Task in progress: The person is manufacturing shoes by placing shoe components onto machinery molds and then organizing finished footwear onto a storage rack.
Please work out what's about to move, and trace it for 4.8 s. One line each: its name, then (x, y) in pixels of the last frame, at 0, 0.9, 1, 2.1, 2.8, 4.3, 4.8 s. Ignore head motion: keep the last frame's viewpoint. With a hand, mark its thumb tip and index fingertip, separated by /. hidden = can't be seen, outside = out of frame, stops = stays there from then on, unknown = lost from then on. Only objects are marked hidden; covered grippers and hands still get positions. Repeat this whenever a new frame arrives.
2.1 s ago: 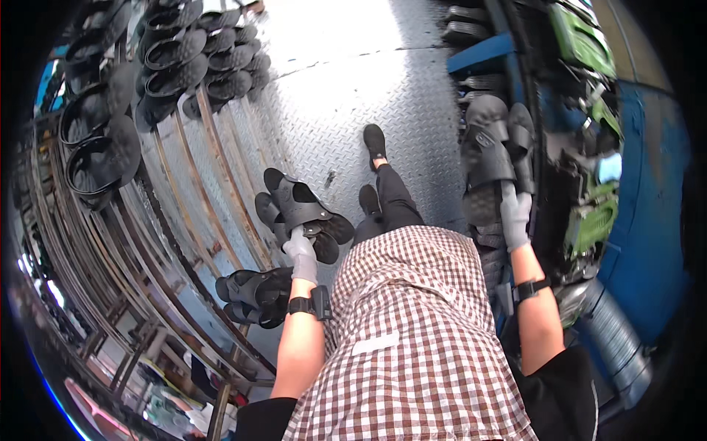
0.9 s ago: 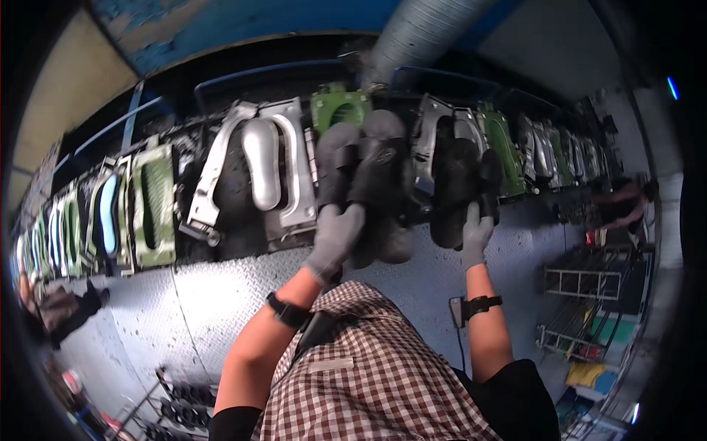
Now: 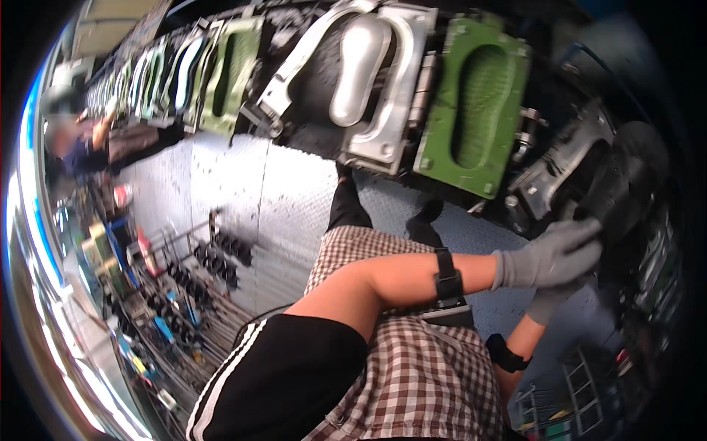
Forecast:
black sandal with blue insole: (619, 187) (448, 24) (441, 23) (359, 113) (371, 74) (367, 68) (367, 68)
black sandal with blue insole: hidden hidden hidden hidden hidden (584, 205) (578, 223)
silver metal shoe last: (359, 72) (378, 97) (376, 101) hidden hidden hidden hidden
left hand: (582, 260)/(597, 235) (383, 53)/(397, 62) (374, 58)/(389, 66) (362, 85)/(362, 59) (377, 107)/(368, 85) (549, 264)/(554, 244) (588, 210)/(582, 204)
right hand: (579, 252)/(585, 236) (447, 67)/(467, 51) (430, 71)/(445, 52) (365, 126)/(392, 109) (450, 120)/(472, 98) (567, 253)/(564, 245) (577, 233)/(587, 224)

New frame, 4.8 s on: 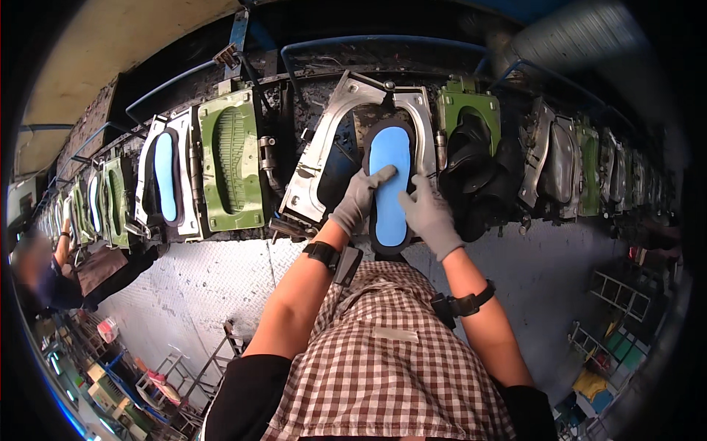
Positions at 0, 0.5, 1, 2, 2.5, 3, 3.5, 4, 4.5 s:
black sandal with blue insole: (389, 187) (392, 160) stops
black sandal with blue insole: (464, 165) (464, 165) (466, 168) (585, 181) (566, 147) (550, 187) (564, 170) stops
black sandal with blue insole: (499, 185) (499, 185) (496, 185) (601, 177) (601, 177) (601, 177) (601, 177) (601, 177) (637, 190)
silver metal shoe last: (560, 162) (560, 162) (560, 162) (546, 162) (546, 191) hidden hidden hidden hidden
left hand: (388, 170)/(392, 167) (395, 143)/(397, 143) (455, 173)/(451, 139) (549, 140)/(540, 147) (543, 179)/(543, 180) (555, 173)/(543, 163) (566, 156)/(544, 130) (587, 193)/(585, 167) (622, 186)/(614, 172)
right hand: (403, 196)/(415, 180) (410, 168)/(417, 147) (493, 213)/(516, 189) (592, 197)/(587, 188) (562, 182)/(559, 170) (555, 192)/(554, 180) (566, 177)/(572, 160) (602, 193)/(609, 179) (629, 205)/(627, 204)

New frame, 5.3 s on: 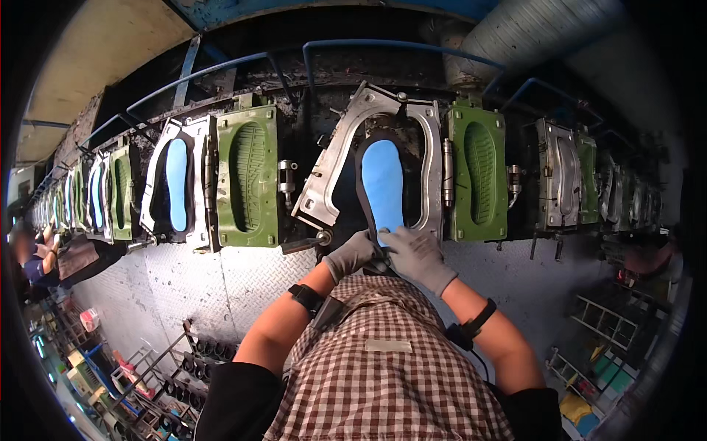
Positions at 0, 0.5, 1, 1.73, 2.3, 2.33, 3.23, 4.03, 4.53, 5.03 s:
black sandal with blue insole: (382, 190) (381, 200) (409, 164) (280, 182) stops
black sandal with blue insole: hidden hidden hidden hidden hidden hidden hidden (332, 401) (309, 383) (344, 333)
black sandal with blue insole: hidden hidden hidden hidden hidden hidden hidden (342, 415) (304, 398) (323, 347)
black sandal with blue insole: hidden hidden hidden hidden hidden hidden hidden (273, 389) (272, 367) (383, 296)
black sandal with blue insole: hidden hidden hidden hidden hidden hidden hidden (293, 397) (292, 381) (371, 325)
left hand: (390, 255)/(392, 244) (383, 185)/(385, 184) (410, 148)/(403, 145) (336, 392)/(337, 386) (395, 416)/(398, 412) (402, 418)/(400, 414) (275, 397)/(285, 396) (335, 407)/(345, 402) (319, 395)/(311, 393) (354, 352)/(336, 345)
right hand: (391, 245)/(386, 229) (394, 206)/(404, 184) (427, 168)/(431, 142) (358, 295)/(342, 290) (288, 376)/(281, 373) (287, 383)/(281, 379) (239, 396)/(236, 393) (284, 391)/(276, 387) (305, 370)/(288, 368) (399, 323)/(391, 312)

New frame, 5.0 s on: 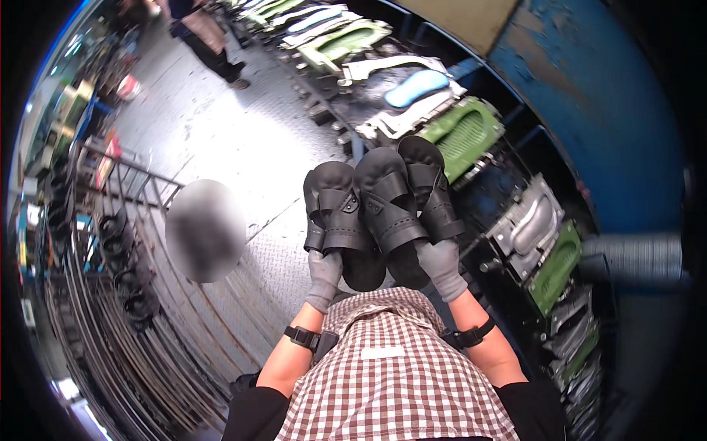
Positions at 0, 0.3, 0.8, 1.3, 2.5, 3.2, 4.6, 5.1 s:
black sandal with blue insole: (348, 220) (418, 228) (512, 271) (559, 340) (589, 319) (570, 235) (522, 215) (541, 214)
black sandal with blue insole: (317, 215) (387, 209) (495, 235) (562, 311) hidden hidden hidden hidden
black sandal with blue insole: (431, 190) (494, 223) (543, 317) (560, 377) hidden hidden hidden hidden
black sandal with blue insole: (392, 215) (466, 239) (529, 313) (562, 372) hidden hidden hidden hidden
hinged silver mold frame half: (510, 218) (510, 218) (510, 218) (510, 218) (510, 218) (516, 172) stops
left hand: (336, 248)/(328, 227) (392, 243)/(388, 222) (475, 270)/(479, 250) (529, 318)/(536, 310) (560, 333)/(562, 322) (497, 199)/(499, 183) (520, 214)/(514, 200) (537, 207)/(526, 188)
right hand: (416, 236)/(420, 217) (475, 257)/(487, 235) (516, 332)/(531, 322) (540, 380)/(551, 376) (558, 340)/(560, 334) (552, 274)/(557, 269) (501, 236)/(510, 234) (527, 230)/(540, 224)

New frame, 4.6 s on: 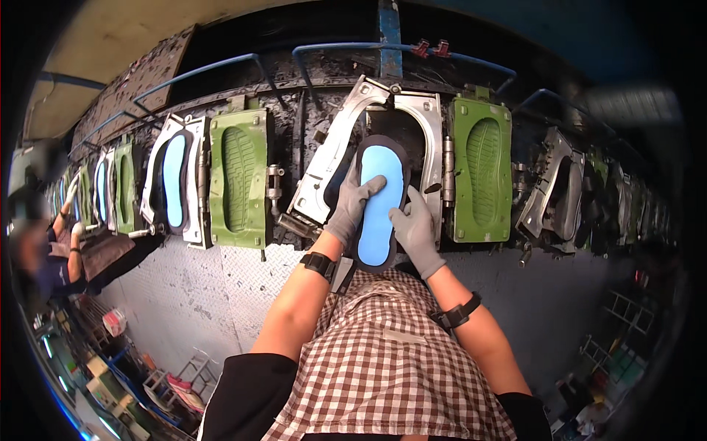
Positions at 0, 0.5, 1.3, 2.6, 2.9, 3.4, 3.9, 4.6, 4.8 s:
black sandal with blue insole: (379, 204) (405, 162) (408, 168) stops
black sandal with blue insole: hidden hidden (582, 197) (567, 201) (568, 214) (571, 206) (577, 198) stops
black sandal with blue insole: hidden hidden (608, 208) (608, 208) (608, 208) (608, 208) (608, 208) (591, 203) (602, 209)
left hand: (385, 181)/(372, 152) (405, 134)/(377, 116) (557, 214)/(548, 190) (546, 252)/(541, 243) (546, 214)/(537, 202) (566, 187)/(558, 182) (515, 269)/(511, 260) (577, 209)/(575, 196) (586, 220)/(586, 209)
right hand: (392, 211)/(404, 188) (420, 165)/(431, 138) (570, 224)/(577, 227) (554, 240)/(551, 229) (569, 218)/(568, 205) (563, 208)/(569, 192) (601, 217)/(605, 202) (608, 231)/(611, 218) (615, 230)/(619, 216)

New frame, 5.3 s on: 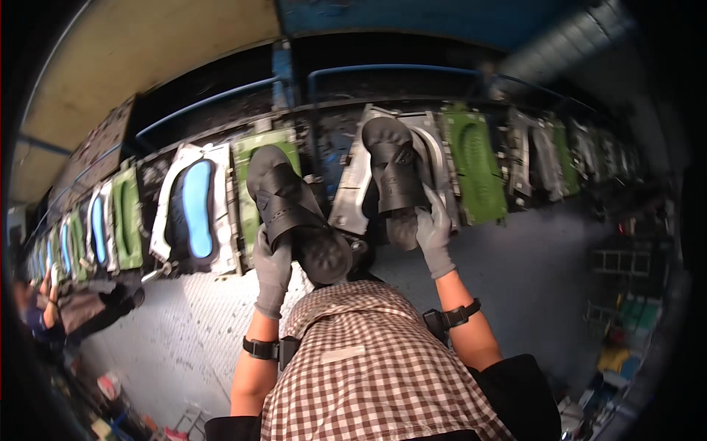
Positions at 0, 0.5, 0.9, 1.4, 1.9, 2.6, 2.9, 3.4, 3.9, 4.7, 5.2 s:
black sandal with blue insole: (394, 179) (436, 181) (448, 151) (414, 178) (408, 205) (416, 172) (424, 166) (432, 175) (432, 175) (432, 175) (409, 172)
black sandal with blue insole: (293, 212) (496, 163) (496, 163) (496, 163) (496, 163) (496, 163) (496, 163) (526, 160) (570, 167) (535, 168) (487, 176)
silver metal shoe last: (410, 172) (411, 174) (412, 175) (411, 235) hidden hidden hidden hidden hidden hidden hidden
left hand: (286, 236)/(278, 221) (434, 211)/(417, 186) (395, 148)/(402, 156) (382, 219)/(405, 221) (410, 183)/(389, 170) (416, 147)/(391, 135) (432, 195)/(407, 173) (518, 169)/(516, 154) (536, 160)/(532, 154) (482, 199)/(465, 191) (421, 168)/(401, 163)
right hand: (422, 211)/(428, 186) (456, 224)/(455, 210) (467, 177)/(466, 162) (421, 228)/(411, 215) (422, 211)/(425, 194) (432, 171)/(429, 148) (490, 187)/(500, 167) (533, 191)/(525, 185) (578, 182)/(574, 174) (551, 183)/(537, 171) (495, 205)/(490, 189)

